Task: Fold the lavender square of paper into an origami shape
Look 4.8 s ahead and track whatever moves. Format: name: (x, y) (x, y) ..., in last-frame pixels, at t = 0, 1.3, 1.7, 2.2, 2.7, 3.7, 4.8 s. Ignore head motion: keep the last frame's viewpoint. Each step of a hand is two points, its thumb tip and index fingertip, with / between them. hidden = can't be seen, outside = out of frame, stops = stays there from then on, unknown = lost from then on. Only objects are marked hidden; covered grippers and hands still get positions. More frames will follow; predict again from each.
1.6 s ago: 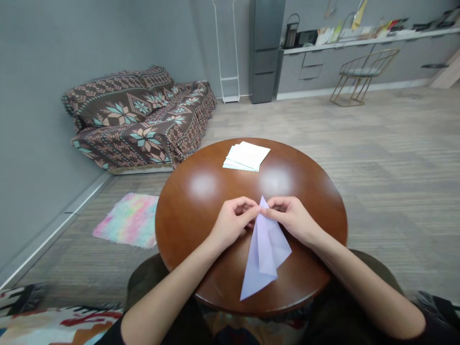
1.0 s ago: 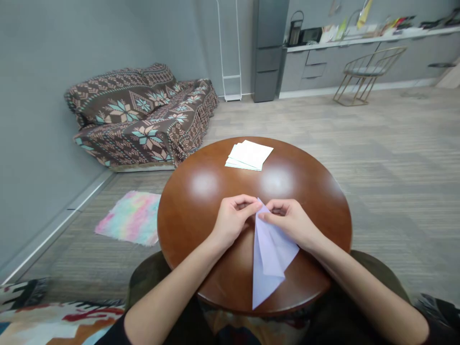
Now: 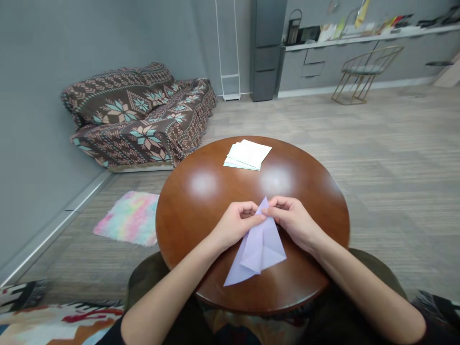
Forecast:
folded lavender paper: (258, 245) (277, 234) (276, 235) (276, 235) (275, 234) (277, 233) (279, 216)
left hand: (270, 218)/(262, 221) (265, 227)/(266, 207) (267, 229)/(265, 206) (273, 235)/(262, 203) (272, 235)/(261, 204) (261, 221)/(252, 192) (255, 207)/(250, 190)
right hand: (263, 210)/(269, 214) (269, 208)/(267, 203) (266, 215)/(259, 211) (270, 218)/(264, 218) (271, 222)/(266, 219) (273, 220)/(274, 199) (285, 203)/(291, 201)

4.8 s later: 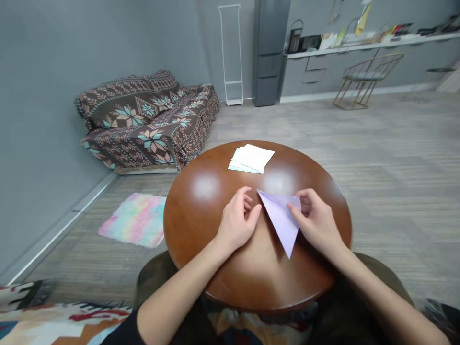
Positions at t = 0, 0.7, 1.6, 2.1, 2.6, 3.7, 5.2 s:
folded lavender paper: (283, 217) (265, 213) (266, 205) (272, 222) (277, 220) (269, 217) (271, 254)
left hand: (259, 208)/(255, 192) (262, 206)/(258, 188) (261, 210)/(259, 200) (256, 222)/(259, 209) (257, 218)/(256, 220) (274, 223)/(263, 197) (269, 240)/(274, 216)
right hand: (289, 205)/(294, 203) (276, 211)/(273, 208) (280, 216)/(273, 204) (273, 227)/(270, 230) (277, 215)/(282, 225) (280, 211)/(285, 221) (270, 200)/(268, 202)

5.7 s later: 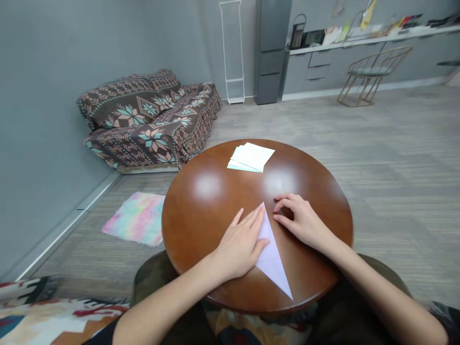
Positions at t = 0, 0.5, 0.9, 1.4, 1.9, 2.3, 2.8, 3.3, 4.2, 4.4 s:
right hand: (276, 214)/(276, 214) (268, 233)/(273, 224) (270, 234)/(274, 225) (273, 244)/(275, 228) (271, 248)/(274, 226) (271, 250)/(269, 217) (273, 249)/(266, 216) (276, 210)/(271, 205) (267, 199)/(266, 198) (267, 203)/(264, 198)

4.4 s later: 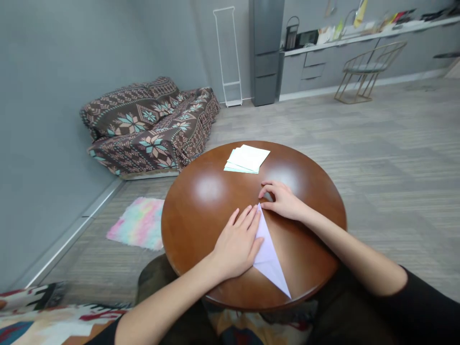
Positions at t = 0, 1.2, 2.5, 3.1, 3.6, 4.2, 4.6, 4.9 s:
folded lavender paper: (266, 256) (268, 256) (263, 243) (260, 230) (260, 230) (256, 228) stops
left hand: (264, 238)/(263, 213) (265, 240)/(263, 212) (254, 230)/(251, 211) (241, 218)/(245, 213) (241, 216)/(236, 214) (242, 211)/(236, 206) (238, 209)/(236, 207) (238, 209)/(235, 208)
right hand: (263, 203)/(260, 199) (262, 208)/(260, 199) (263, 198)/(263, 199) (266, 227)/(262, 215) (255, 219)/(258, 222) (253, 221)/(258, 225) stops

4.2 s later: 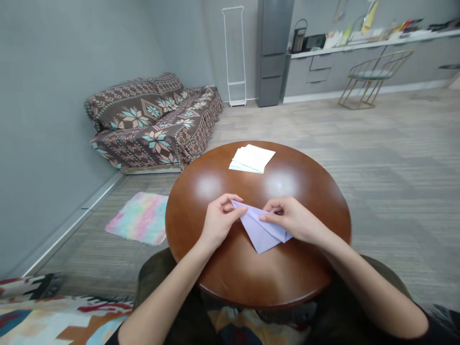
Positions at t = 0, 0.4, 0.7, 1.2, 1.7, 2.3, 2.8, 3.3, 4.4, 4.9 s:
left hand: (249, 208)/(242, 204) (245, 206)/(242, 205) (245, 206)/(241, 205) (252, 209)/(251, 209) (255, 210)/(253, 211) (255, 212)/(256, 212) (256, 213)/(256, 213) (256, 215)/(255, 215) (255, 211)/(251, 217) (255, 210)/(251, 216)

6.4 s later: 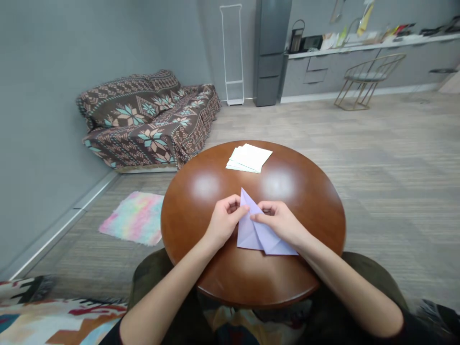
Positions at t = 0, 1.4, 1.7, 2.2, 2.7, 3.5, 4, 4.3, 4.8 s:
folded lavender paper: (258, 230) (262, 242) (262, 243) (263, 239) (258, 228) (257, 234) (257, 234) (256, 237) (263, 220)
left hand: (252, 206)/(248, 210) (248, 204)/(241, 207) (241, 196)/(237, 202) (256, 212)/(250, 215) (256, 212)/(253, 210) (241, 196)/(238, 199) (251, 206)/(244, 209) (241, 192)/(239, 197) (250, 209)/(247, 206)
right hand: (250, 217)/(254, 221) (251, 221)/(253, 223) (250, 222)/(253, 224) (252, 216)/(256, 219) (252, 217)/(253, 219) (250, 223)/(257, 226) (251, 223)/(255, 225) (250, 227)/(258, 231) (265, 213)/(267, 208)

